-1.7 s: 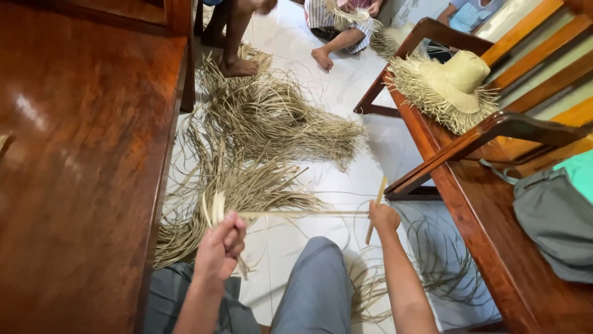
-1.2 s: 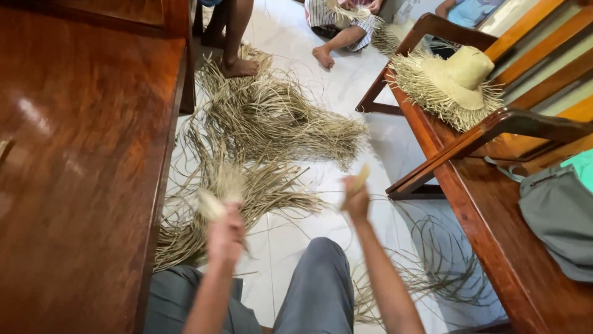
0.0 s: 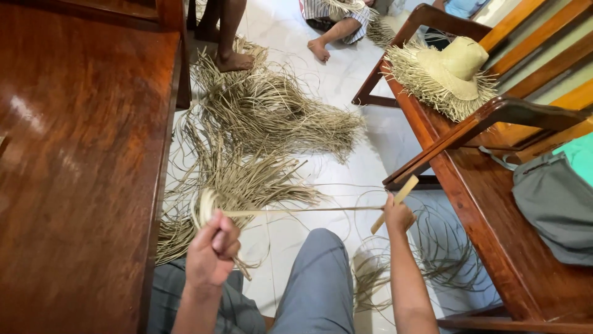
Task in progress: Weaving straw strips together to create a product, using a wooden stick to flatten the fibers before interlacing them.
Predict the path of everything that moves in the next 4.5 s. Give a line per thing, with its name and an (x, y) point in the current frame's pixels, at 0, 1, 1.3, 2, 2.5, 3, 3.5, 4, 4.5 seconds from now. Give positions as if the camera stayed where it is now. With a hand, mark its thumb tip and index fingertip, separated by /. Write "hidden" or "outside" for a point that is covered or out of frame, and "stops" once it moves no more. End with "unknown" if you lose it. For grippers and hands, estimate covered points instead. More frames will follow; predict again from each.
flat wooden stick: (394, 205) (298, 216) (291, 228) (295, 223) (292, 224) (294, 212) (358, 186) (386, 194) (314, 225)
small bunch of straw strips: (236, 212) (273, 214) (277, 223) (279, 224) (278, 227) (266, 195) (268, 217) (152, 178) (279, 219)
left hand: (218, 215)/(222, 229) (282, 239)/(278, 246) (286, 245)/(287, 250) (285, 244)/(283, 249) (284, 241)/(279, 247) (285, 228)/(284, 234) (267, 223)/(278, 235) (180, 197)/(192, 190) (284, 220)/(288, 232)
right hand: (390, 193)/(386, 210) (284, 214)/(301, 222) (277, 228)/(289, 238) (283, 222)/(295, 233) (284, 221)/(298, 233) (284, 206)/(297, 220) (353, 177)/(357, 190) (383, 192)/(384, 199) (290, 211)/(286, 215)

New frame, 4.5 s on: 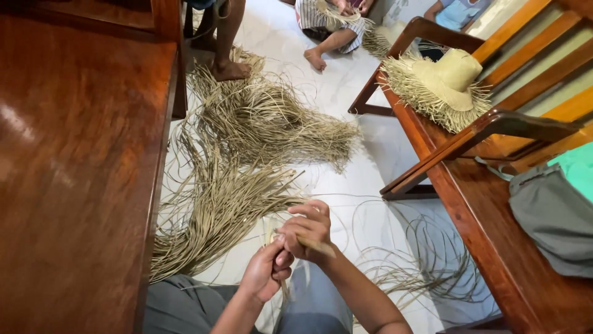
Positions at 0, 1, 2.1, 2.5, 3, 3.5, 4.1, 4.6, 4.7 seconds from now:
flat wooden stick: (309, 243) (376, 221) (303, 204) (350, 214) (366, 196) (311, 202) (284, 239) (303, 269) (292, 278)
small bunch of straw strips: (274, 237) (117, 222) (270, 220) (240, 231) (253, 192) (258, 262) (259, 281) (269, 303) (262, 305)
left hand: (279, 236)/(283, 249) (143, 257)/(147, 252) (282, 249)/(288, 259) (238, 245)/(246, 257) (265, 217)/(265, 213) (250, 238)/(247, 239) (285, 286)/(278, 285) (270, 283)/(283, 292) (258, 258)/(276, 268)
right hand: (286, 229)/(282, 233) (375, 210)/(373, 221) (302, 197)/(306, 212) (346, 204)/(350, 216) (360, 190)/(354, 204) (314, 207)/(308, 203) (285, 249)/(283, 248) (285, 282)/(281, 279) (280, 280)/(277, 272)

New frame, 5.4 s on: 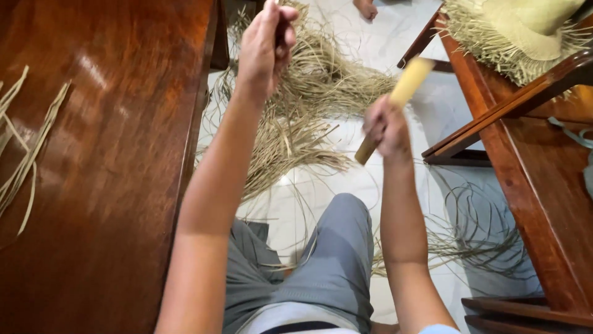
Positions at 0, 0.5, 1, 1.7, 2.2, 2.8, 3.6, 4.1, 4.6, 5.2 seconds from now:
flat wooden stick: (394, 111) (385, 125) (341, 168) (330, 119) (398, 83) (324, 131) (302, 135) (348, 137) (312, 165) (318, 115)
small bunch of straw strips: hidden hidden (312, 137) (312, 121) (349, 116) (300, 119) (292, 142) (223, 183) (287, 152) (290, 138)
left hand: (270, 10)/(293, 19) (280, 104)/(284, 101) (310, 162)/(309, 156) (320, 128)/(322, 126) (258, 149)/(248, 162) (308, 135)/(309, 147) (294, 148)/(295, 161) (151, 207)/(177, 215) (279, 154)/(275, 165) (277, 151)/(280, 165)
right hand: (380, 101)/(374, 116) (378, 111)/(371, 111) (342, 152)/(335, 151) (313, 124)/(317, 113) (379, 69)/(380, 87) (315, 123)/(320, 129) (285, 127)/(301, 142) (345, 127)/(346, 138) (293, 150)/(288, 136) (313, 102)/(308, 117)

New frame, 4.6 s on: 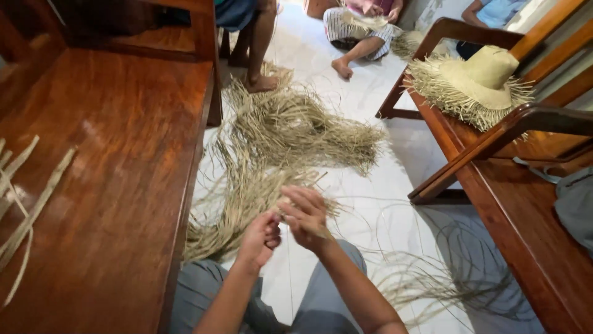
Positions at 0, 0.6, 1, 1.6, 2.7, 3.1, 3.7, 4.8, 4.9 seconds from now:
flat wooden stick: (306, 225) (309, 173) (346, 189) (288, 208) (364, 193) (322, 190) (319, 191) (362, 228) (349, 226)
small bunch of straw strips: (281, 212) (283, 199) (201, 168) (273, 203) (246, 192) (280, 177) (296, 188) (283, 189) (279, 180)
left hand: (273, 212)/(269, 224) (271, 216)/(275, 230) (178, 219)/(185, 218) (272, 217)/(266, 222) (102, 200)/(108, 212) (298, 190)/(307, 184) (309, 201)/(310, 211) (282, 193)/(292, 196) (283, 187)/(295, 192)
right hand: (286, 212)/(282, 198) (303, 162)/(299, 175) (342, 175)/(345, 185) (271, 201)/(285, 209) (358, 181)/(361, 194) (308, 182)/(326, 198) (310, 181)/(322, 199) (352, 208)/(340, 208) (337, 223)/(323, 207)

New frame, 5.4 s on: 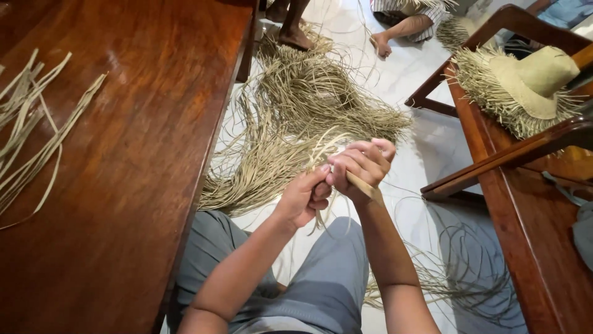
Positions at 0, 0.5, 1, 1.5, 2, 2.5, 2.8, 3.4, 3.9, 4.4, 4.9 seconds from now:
flat wooden stick: (358, 183) (439, 138) (357, 160) (318, 188) (332, 174) (383, 186) (334, 180) (349, 172) (397, 204) (326, 165) (325, 188)
small bunch of straw strips: (324, 153) (288, 162) (310, 176) (303, 177) (319, 186) (290, 157) (324, 149) (300, 167) (184, 90) (288, 123) (286, 150)
left hand: (326, 166)/(330, 179) (274, 173)/(275, 184) (318, 190)/(308, 187) (298, 197)/(300, 199) (316, 193)/(314, 207) (158, 136)/(164, 135) (312, 165)/(319, 169) (296, 166)/(300, 179) (184, 141)/(214, 165) (310, 155)/(317, 142) (314, 153)/(332, 157)
right hand: (337, 159)/(333, 162) (443, 120)/(435, 137) (347, 170)/(351, 184) (304, 182)/(317, 189) (322, 162)/(327, 179) (379, 177)/(382, 186) (325, 165)/(333, 181) (343, 159)/(350, 174) (397, 196)/(396, 203) (320, 168)/(317, 158) (327, 195)/(325, 190)

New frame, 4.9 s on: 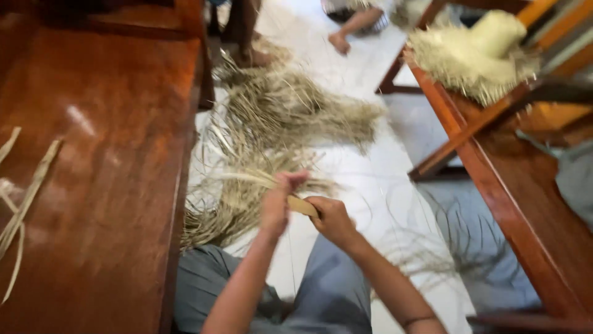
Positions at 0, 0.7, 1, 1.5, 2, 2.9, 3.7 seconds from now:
flat wooden stick: (304, 206) (461, 283) outside (400, 318) (380, 283) (350, 198) (357, 196)
small bunch of straw strips: (255, 178) (373, 187) hidden hidden hidden hidden hidden
large bundle of flattened straw strips: (435, 264) (435, 264) (435, 264) (435, 264) (426, 256) (367, 168) (375, 172)
left hand: (281, 176)/(301, 175) (279, 166)/(285, 170) (315, 219)/(316, 218) (304, 226)/(307, 226) (285, 225)/(290, 225) (329, 203)/(331, 197) (338, 202)/(340, 204)
right hand: (308, 212)/(305, 208) (445, 286)/(449, 286) (396, 304)/(406, 302) (389, 292)/(401, 314) (372, 276)/(391, 268) (345, 179)/(345, 176) (345, 180)/(350, 180)

